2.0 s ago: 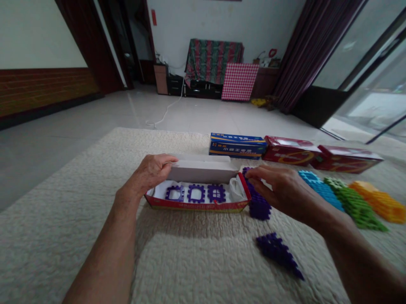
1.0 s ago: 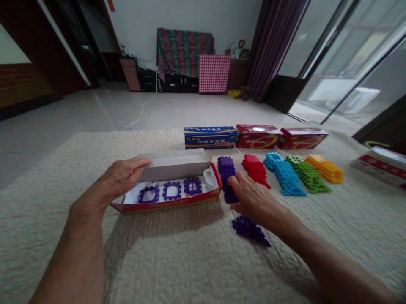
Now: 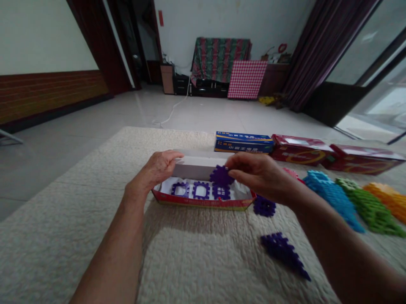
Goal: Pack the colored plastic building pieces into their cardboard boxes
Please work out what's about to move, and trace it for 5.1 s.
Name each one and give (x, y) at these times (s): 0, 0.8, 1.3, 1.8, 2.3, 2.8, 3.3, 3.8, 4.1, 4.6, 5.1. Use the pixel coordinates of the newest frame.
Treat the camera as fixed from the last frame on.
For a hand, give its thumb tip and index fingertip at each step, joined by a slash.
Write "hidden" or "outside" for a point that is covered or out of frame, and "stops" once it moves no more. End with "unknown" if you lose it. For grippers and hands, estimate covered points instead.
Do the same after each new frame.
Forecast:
solid purple square piece: (221, 177) (180, 188) stops
purple square window piece: (265, 207) (265, 207) (265, 207) (265, 207) (265, 207) (263, 206) (284, 193) (203, 187) (201, 189) stops
right hand: (232, 172)/(227, 172) (189, 176)/(183, 179) (263, 184)/(260, 186) (270, 203)/(269, 197) (269, 205)/(266, 199) (267, 212)/(264, 202) (285, 192)/(282, 191) (209, 181)/(200, 181) (207, 182)/(199, 183) (208, 179)/(200, 182) (261, 175)/(255, 177)

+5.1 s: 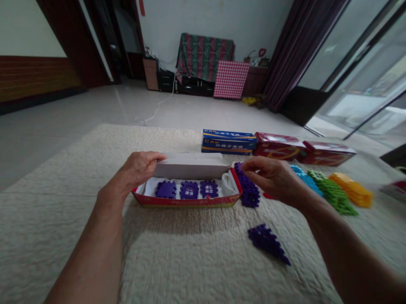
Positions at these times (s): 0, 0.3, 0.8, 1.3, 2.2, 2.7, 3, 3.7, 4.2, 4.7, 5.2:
purple square window piece: (251, 200) (251, 200) (251, 200) (258, 198) (210, 186) stops
purple square frame piece: hidden hidden hidden hidden hidden hidden hidden (249, 198) (251, 194) (221, 176) (173, 187)
right hand: (247, 171)/(242, 173) (258, 194)/(252, 187) (254, 206)/(250, 192) (269, 197)/(265, 195) (218, 178)/(210, 180) (219, 178)/(212, 181) (222, 173)/(216, 176) (255, 191)/(252, 186) (258, 188)/(255, 186) (224, 169)/(224, 169) (178, 178)/(179, 180)

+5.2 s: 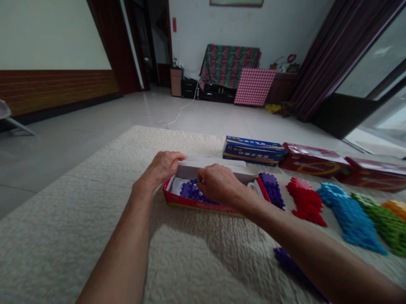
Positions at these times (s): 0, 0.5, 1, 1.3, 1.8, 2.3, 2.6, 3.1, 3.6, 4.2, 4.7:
purple square frame piece: hidden hidden (275, 209) (275, 209) (273, 208) (267, 182) (214, 191) (212, 194) stops
left hand: (176, 161)/(186, 160) (177, 161)/(188, 160) (181, 161)/(190, 161) stops
right hand: (203, 181)/(202, 183) (192, 181)/(193, 181) (280, 185)/(277, 189) (286, 201)/(282, 198) (281, 203)/(276, 200) (275, 176)/(273, 175) (221, 184)/(219, 184) (217, 186)/(217, 186) (284, 190)/(284, 195) (278, 203)/(275, 196) (282, 213)/(280, 204)

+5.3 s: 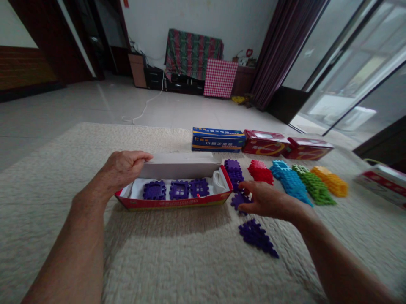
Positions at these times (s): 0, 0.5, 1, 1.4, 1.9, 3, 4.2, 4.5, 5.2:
solid purple square piece: (240, 201) (245, 180) (201, 184) (199, 187) stops
purple square window piece: hidden hidden hidden hidden (237, 185) (237, 185) (237, 199) (239, 200) (166, 177)
right hand: (242, 205)/(239, 192) (242, 188)/(242, 175) (203, 191)/(197, 180) (205, 190)/(201, 178) (245, 173)/(244, 175) (241, 185)/(239, 180) (239, 209)/(239, 196) (242, 206)/(236, 194) (167, 188)/(168, 174)

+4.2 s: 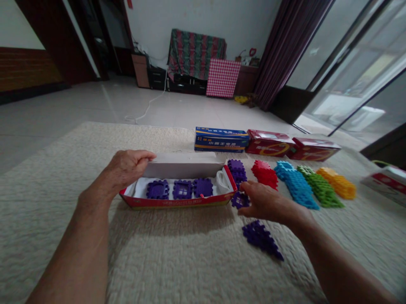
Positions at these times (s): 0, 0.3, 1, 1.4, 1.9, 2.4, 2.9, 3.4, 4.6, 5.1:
purple square window piece: (240, 199) (242, 201) (170, 176) (157, 184) (158, 188) stops
purple square building piece: hidden hidden hidden hidden hidden hidden (239, 182) (240, 182) (219, 166) (182, 186)
right hand: (242, 209)/(242, 196) (245, 206)/(240, 194) (171, 187)/(172, 174) (157, 192)/(155, 179) (210, 161)/(209, 162) (244, 181)/(241, 172) (242, 185)/(239, 176) (247, 183)/(244, 184) (220, 178)/(218, 166) (187, 194)/(181, 186)

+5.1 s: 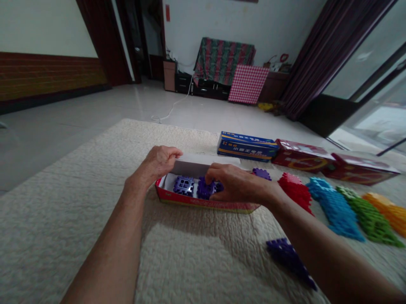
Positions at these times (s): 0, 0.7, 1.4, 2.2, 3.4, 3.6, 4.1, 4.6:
purple square arch piece: hidden (266, 186) (263, 188) (247, 178) (226, 192) stops
purple square window piece: hidden hidden hidden hidden (262, 184) (262, 184) (266, 200) (266, 201)
right hand: (213, 196)/(208, 187) (278, 179)/(277, 180) (268, 188)/(265, 184) (250, 172)/(249, 170) (270, 181)/(265, 177) (271, 183)/(264, 178) (272, 195)/(268, 197) (269, 209)/(262, 197)

